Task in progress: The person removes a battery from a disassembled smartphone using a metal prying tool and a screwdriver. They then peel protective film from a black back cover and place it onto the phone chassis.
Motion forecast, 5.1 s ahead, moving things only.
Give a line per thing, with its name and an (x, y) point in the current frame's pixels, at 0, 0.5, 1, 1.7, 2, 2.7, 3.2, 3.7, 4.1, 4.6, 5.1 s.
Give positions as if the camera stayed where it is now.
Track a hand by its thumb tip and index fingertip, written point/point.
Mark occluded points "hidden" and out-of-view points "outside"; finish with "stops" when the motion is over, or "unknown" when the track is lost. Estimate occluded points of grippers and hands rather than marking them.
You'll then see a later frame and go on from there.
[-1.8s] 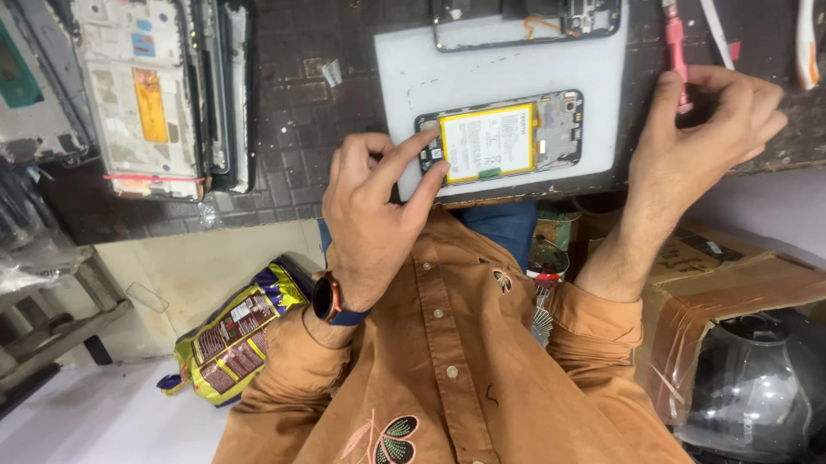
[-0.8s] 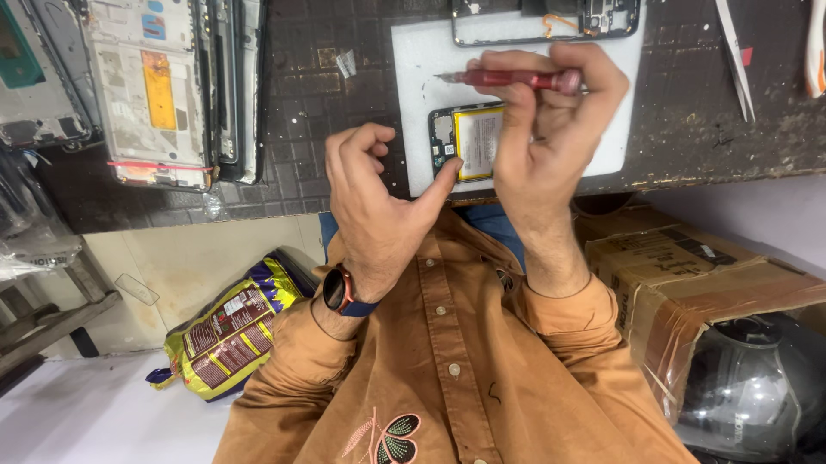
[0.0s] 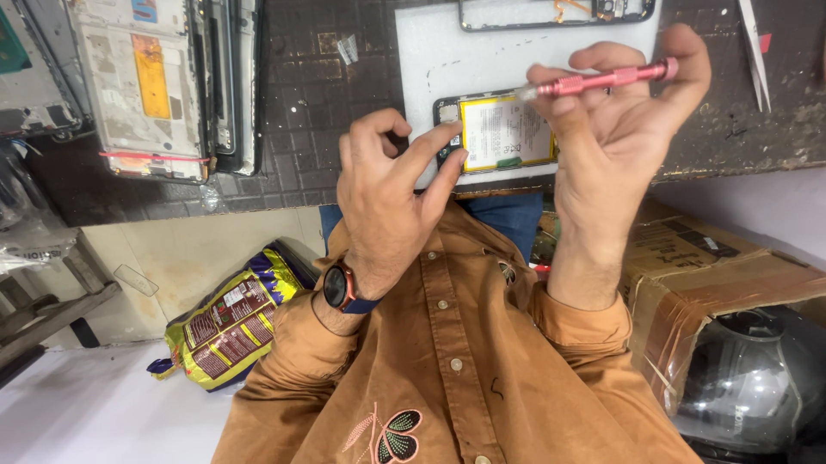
pink precision screwdriver: (598, 80) (570, 96) (545, 81) (546, 91) (545, 86) (545, 79) (524, 123) (518, 133) hidden hidden hidden
smartphone chassis with yellow-edged battery: (514, 130) (512, 134) (503, 135) (502, 137) (503, 136) (506, 136) (521, 134) (521, 132) (516, 133) (465, 136) (468, 135)
left hand: (458, 156)/(450, 126) (459, 169)/(452, 110) (457, 170)/(452, 110) (456, 169)/(453, 112) (457, 168)/(453, 110) (460, 169)/(453, 111) (455, 170)/(451, 111) (457, 168)/(453, 110) (450, 170)/(445, 113) stops
right hand: (561, 79)/(675, 20) (527, 110)/(641, 53) (505, 93)/(619, 31) (500, 94)/(622, 50) (502, 90)/(614, 25) (503, 88)/(593, 33) (486, 122)/(566, 82) (468, 132)/(537, 105) (448, 151)/(457, 140) (483, 149)/(545, 125) (482, 134)/(538, 110)

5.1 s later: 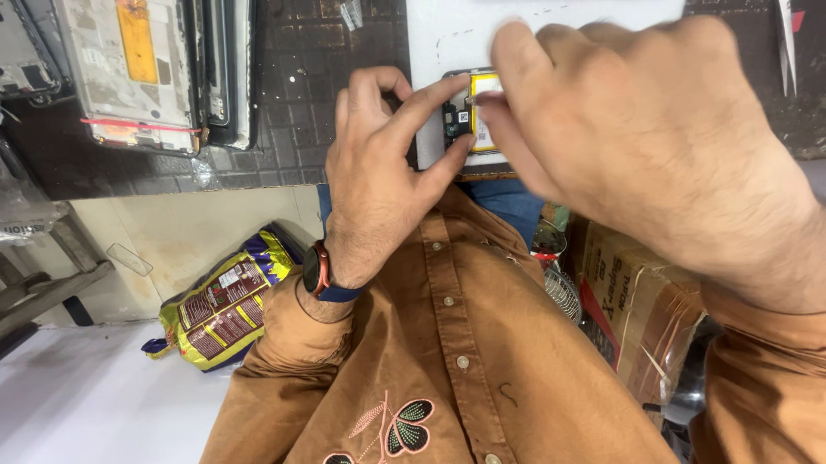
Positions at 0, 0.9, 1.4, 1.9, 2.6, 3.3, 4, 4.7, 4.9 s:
pink precision screwdriver: hidden hidden hidden (641, 81) (744, 46) (747, 43) (759, 44) stops
smartphone chassis with yellow-edged battery: (483, 111) (474, 114) (551, 89) (543, 107) (563, 115) stops
black phone back frame cover: hidden outside outside outside outside outside (564, 75) (549, 112) (545, 114)
left hand: (465, 142)/(459, 80) (462, 142)/(453, 77) (463, 142)/(452, 81) (463, 144)/(456, 80) (465, 117)/(449, 67) outside (492, 40)/(492, 34) (504, 74)/(495, 66) (490, 88)/(484, 68)
right hand: (501, 107)/(566, 80) (504, 104)/(534, 78) (494, 115)/(519, 89) (664, 75)/(680, 89) (720, 80)/(740, 88) (722, 69)/(738, 86) (771, 80)/(793, 76) (562, 169)/(650, 58) (566, 165)/(627, 68)

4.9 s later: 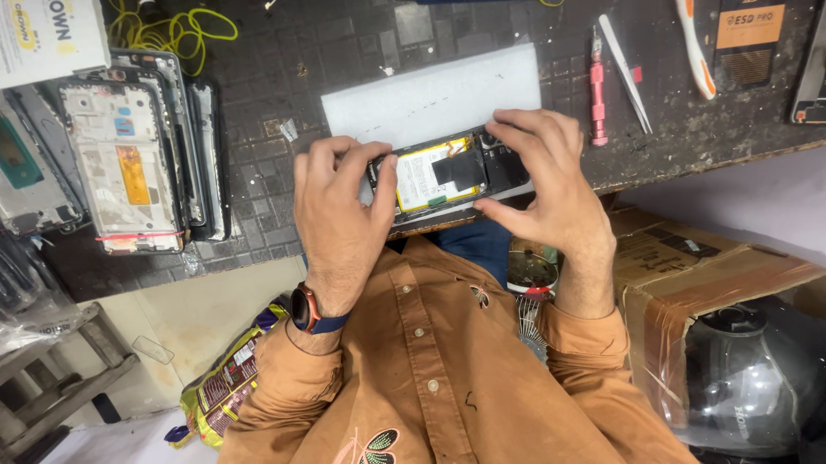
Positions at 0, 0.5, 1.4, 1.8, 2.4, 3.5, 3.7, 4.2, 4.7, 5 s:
left hand: (390, 163)/(383, 150) (417, 235)/(382, 151) (411, 228)/(385, 151) (407, 229)/(378, 153) (408, 230)/(377, 157) (407, 226)/(397, 140) (407, 229)/(402, 138) (421, 219)/(399, 157) (409, 180)/(415, 162) (402, 179)/(413, 165)
right hand: (478, 206)/(494, 128) (477, 207)/(485, 132) (476, 214)/(487, 136) (474, 214)/(481, 137) (470, 216)/(483, 133) (453, 198)/(498, 124) (452, 201)/(495, 126) (486, 185)/(477, 165) (468, 164)/(475, 154) (475, 159)/(474, 156)

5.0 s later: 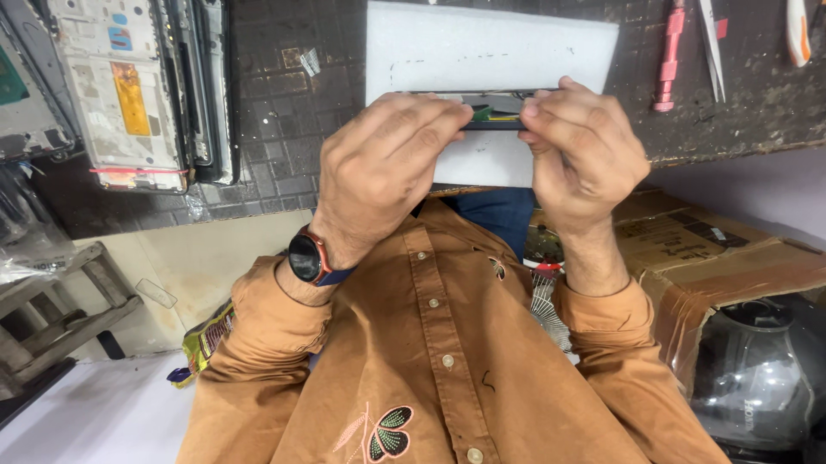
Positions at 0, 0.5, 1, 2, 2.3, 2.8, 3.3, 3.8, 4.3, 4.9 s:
smartphone chassis with yellow-edged battery: (493, 112) (493, 138) (507, 135) (491, 136) (493, 132) (471, 122) (462, 121) (515, 147) (523, 146) (496, 215)
black phone back frame cover: (493, 112) (493, 138) (507, 133) (491, 136) (493, 132) (471, 122) (462, 121) (515, 150) (523, 152) (493, 221)
left hand: (442, 128)/(459, 109) (436, 160)/(437, 125) (515, 190)/(520, 148) (473, 156)/(479, 132) (471, 141)/(486, 126) (431, 132)/(431, 100) (427, 131)/(422, 98) (456, 169)/(459, 137) (479, 175)/(497, 154) (427, 231)/(425, 250)
right hand: (527, 113)/(529, 108) (549, 136)/(562, 105) (537, 156)/(563, 152) (489, 152)/(506, 128) (500, 138)/(512, 139) (509, 136)/(501, 120) (475, 129)/(491, 125) (544, 147)/(569, 121) (534, 190)/(571, 165) (519, 181)/(574, 194)

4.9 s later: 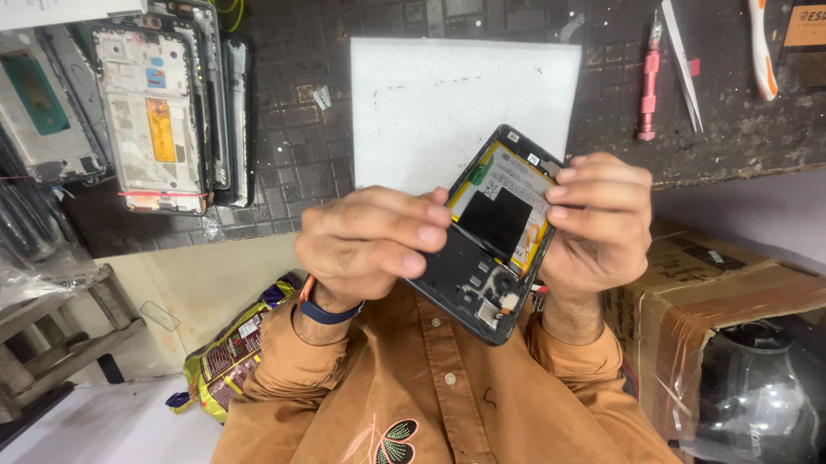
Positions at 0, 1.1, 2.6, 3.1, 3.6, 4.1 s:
smartphone chassis with yellow-edged battery: (488, 229) (456, 134) (460, 135) (457, 135) (460, 146) (462, 168)
black phone back frame cover: (485, 235) (452, 136) (453, 135) (451, 135) (455, 147) (456, 168)
left hand: (425, 244)/(424, 261) (393, 149)/(423, 88) (402, 160)/(428, 107) (396, 156)/(424, 104) (386, 154)/(420, 97) (388, 136)/(404, 109)
right hand: (509, 198)/(558, 210) (462, 198)/(477, 184) (425, 190)/(423, 178) (427, 194)/(421, 179) (478, 173)/(502, 145) (519, 181)/(533, 153)

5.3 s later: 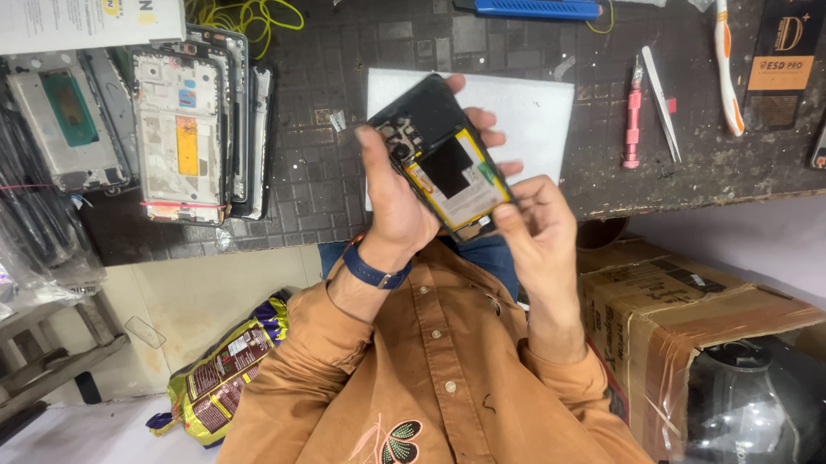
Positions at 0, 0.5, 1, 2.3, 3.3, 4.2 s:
smartphone chassis with yellow-edged battery: (441, 157) (478, 205) (478, 215) (475, 221) (467, 214) (421, 158)
black phone back frame cover: (439, 155) (478, 200) (478, 211) (475, 218) (467, 211) (420, 154)
white foam mat: (467, 147) (467, 147) (467, 147) (467, 147) (467, 147) (466, 124)
left hand: (352, 126)/(459, 82) (423, 158)/(489, 148) (430, 169)/(495, 172) (433, 169)/(493, 174) (421, 163)/(482, 165) (376, 106)/(445, 90)
right hand: (492, 194)/(501, 188) (466, 180)/(474, 159) (465, 176)/(486, 164) (465, 179)/(484, 166) (460, 200)/(461, 167) (516, 196)/(537, 147)

